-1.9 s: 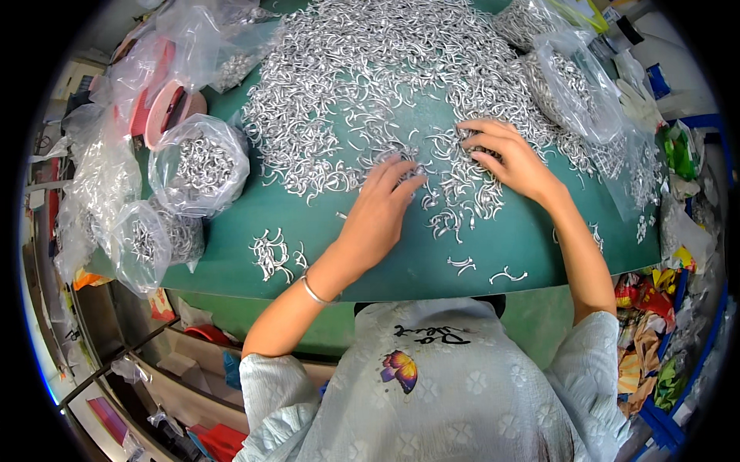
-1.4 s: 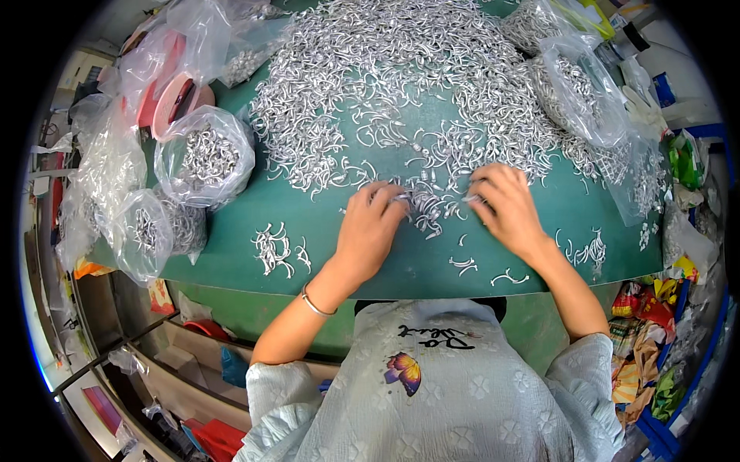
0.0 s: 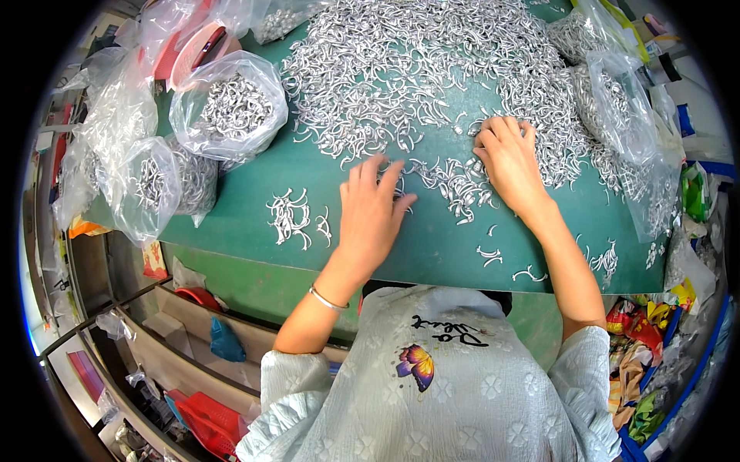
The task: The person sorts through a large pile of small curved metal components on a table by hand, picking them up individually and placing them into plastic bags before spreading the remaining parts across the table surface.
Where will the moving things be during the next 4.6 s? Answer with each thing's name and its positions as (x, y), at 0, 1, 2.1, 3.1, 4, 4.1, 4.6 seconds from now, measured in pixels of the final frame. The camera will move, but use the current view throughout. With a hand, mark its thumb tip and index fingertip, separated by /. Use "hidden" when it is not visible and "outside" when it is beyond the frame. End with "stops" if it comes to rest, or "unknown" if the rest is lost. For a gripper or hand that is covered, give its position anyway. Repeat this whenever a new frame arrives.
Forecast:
left hand: (401, 192)/(398, 161) (407, 180)/(408, 174) (399, 244)/(401, 230) (412, 260)/(420, 248) (403, 253)/(410, 239) (389, 245)/(392, 232) (379, 219)/(378, 194)
right hand: (477, 150)/(481, 142) (484, 165)/(486, 160) (454, 174)/(453, 156) (424, 228)/(427, 225) (433, 218)/(435, 209) (431, 222)/(434, 211) (453, 193)/(449, 180)

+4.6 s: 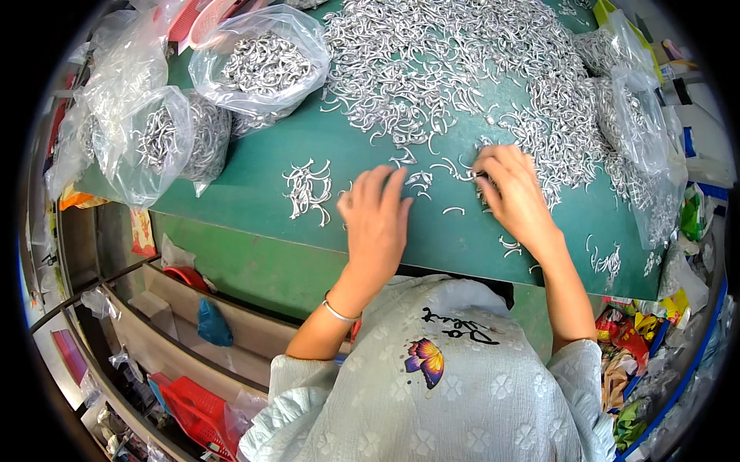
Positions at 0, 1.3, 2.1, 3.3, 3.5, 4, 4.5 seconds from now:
few curved metal parts: (510, 246) (510, 246) hidden (512, 248) (521, 253) (529, 255) (551, 256)
left hand: (403, 199)/(406, 173) (442, 240)/(451, 223) (433, 236)/(439, 222) (498, 261)/(509, 238) (505, 262)/(520, 243) (513, 272)/(530, 240) (458, 255)/(472, 236)
right hand: (479, 181)/(477, 168) (443, 172)/(441, 162) (447, 185)/(446, 174) (547, 271)/(560, 259) (545, 271)/(555, 259) (551, 265)/(558, 262) (491, 261)/(505, 249)

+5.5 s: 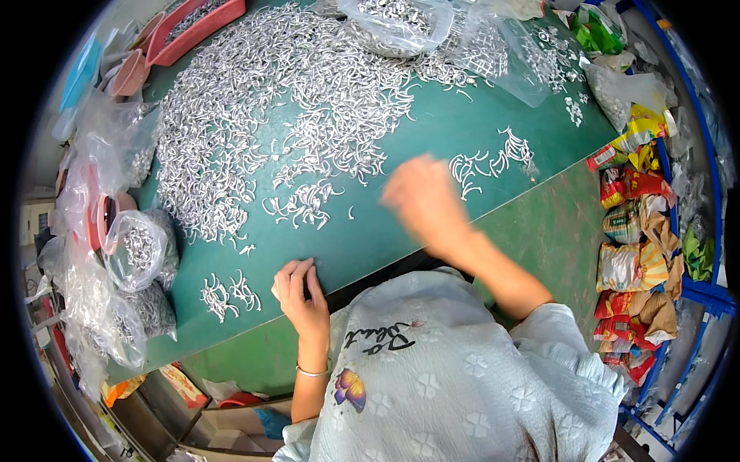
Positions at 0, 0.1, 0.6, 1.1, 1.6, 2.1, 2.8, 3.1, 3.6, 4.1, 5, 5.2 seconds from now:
small bunch of curved metal parts: (515, 150) (515, 150) (515, 150) (523, 144) (526, 131) (529, 141) stops
left hand: (309, 270)/(307, 261) (307, 268)/(305, 259) (322, 266)/(318, 257) (274, 275)/(272, 267) (260, 276)/(258, 268) (287, 266)/(273, 251) (263, 201)/(265, 186) (275, 222)/(266, 201) (307, 235)/(305, 215) (361, 243)/(359, 232) (341, 185)/(334, 177) (331, 185)/(325, 183)
right hand: (390, 204)/(390, 198) (335, 260)/(337, 254) (444, 179)/(451, 168) (510, 147)/(520, 133) (517, 134)/(523, 118) (347, 202)/(347, 151) (362, 130)/(362, 119) (356, 169)/(357, 165) (369, 177)/(359, 168) (372, 193)/(367, 182) (383, 188)/(385, 180) (409, 197)/(412, 190)

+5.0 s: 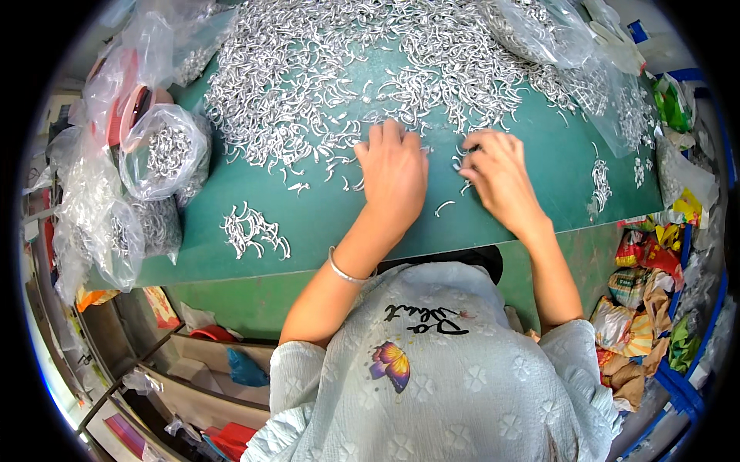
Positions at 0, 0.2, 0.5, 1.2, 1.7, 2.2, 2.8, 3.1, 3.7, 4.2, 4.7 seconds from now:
single curved metal part: hidden hidden hidden (492, 197) (496, 196) (488, 203) (480, 220) (464, 207) hidden hidden hidden
left hand: (420, 153)/(417, 143) (408, 150)/(404, 145) (398, 139)/(395, 137) (357, 136)/(356, 126) (421, 183)/(423, 176) (423, 187)/(425, 166) (465, 220)/(469, 211) (437, 215)/(440, 193) (434, 214)/(441, 197) (418, 204)/(424, 181) (432, 185)/(435, 162)
right hand: (463, 173)/(469, 166) (484, 191)/(490, 186) (481, 195)/(484, 187) (505, 194)/(504, 186) (511, 199)/(510, 189) (493, 208)/(497, 201) (487, 228)/(486, 216) (473, 209)/(473, 201) (456, 222)/(456, 195) (526, 179)/(537, 170) (464, 188)/(456, 181)

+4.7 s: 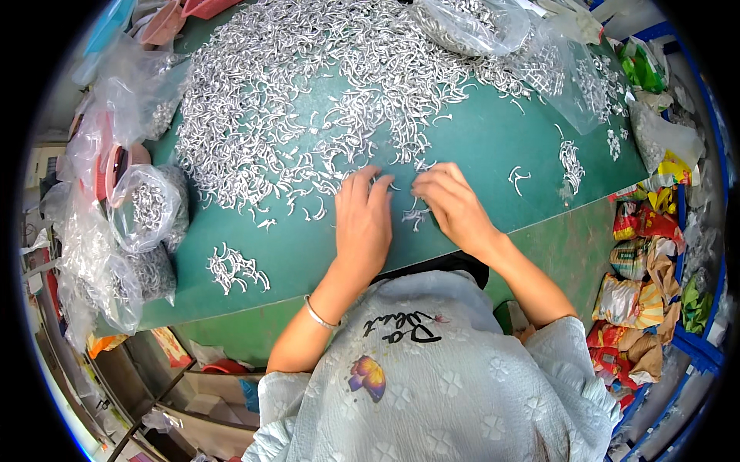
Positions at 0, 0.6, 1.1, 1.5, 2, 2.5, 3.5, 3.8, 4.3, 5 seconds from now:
left hand: (392, 201)/(390, 179) (399, 211)/(406, 190) (329, 208)/(334, 193) (370, 205)/(372, 190) (330, 203)/(331, 195) (389, 221)/(385, 210) (368, 216)/(362, 208) (363, 220)/(358, 213) (449, 222)/(449, 211) (415, 200)/(418, 182)
right hand: (425, 199)/(416, 193) (425, 178)/(425, 160) (406, 181)/(406, 161) (404, 181)/(404, 168) (412, 173)/(406, 169) (438, 176)/(441, 163) (447, 202)/(448, 183) (442, 186)/(444, 173) (478, 215)/(480, 205) (484, 184)/(487, 177)

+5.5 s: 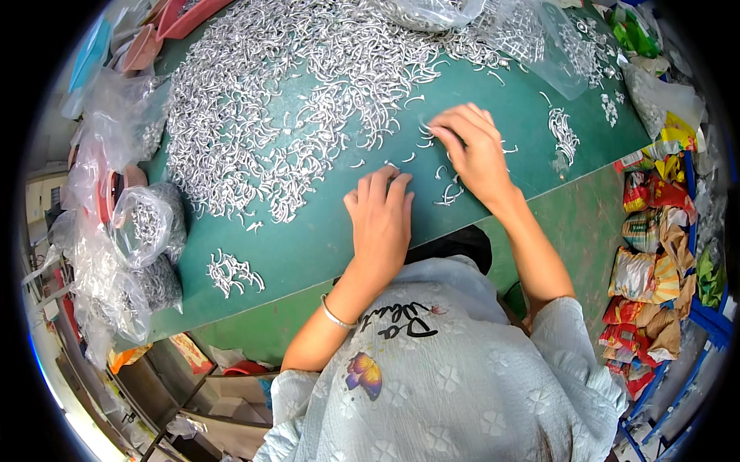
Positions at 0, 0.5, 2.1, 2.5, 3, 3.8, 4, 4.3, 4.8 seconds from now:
left hand: (407, 196)/(408, 175) (425, 169)/(443, 146) (371, 231)/(362, 216) (275, 252)/(268, 252) (273, 264)/(264, 258) (305, 215)/(294, 202) (276, 203)/(266, 192) (307, 229)/(288, 214) (355, 234)/(339, 218)
right hand: (433, 132)/(433, 126) (456, 170)/(461, 167) (405, 165)/(403, 124) (378, 174)/(370, 152) (346, 213)/(324, 198) (364, 165)/(356, 160) (387, 130)/(381, 121) (359, 169)/(353, 161) (376, 174)/(373, 164)

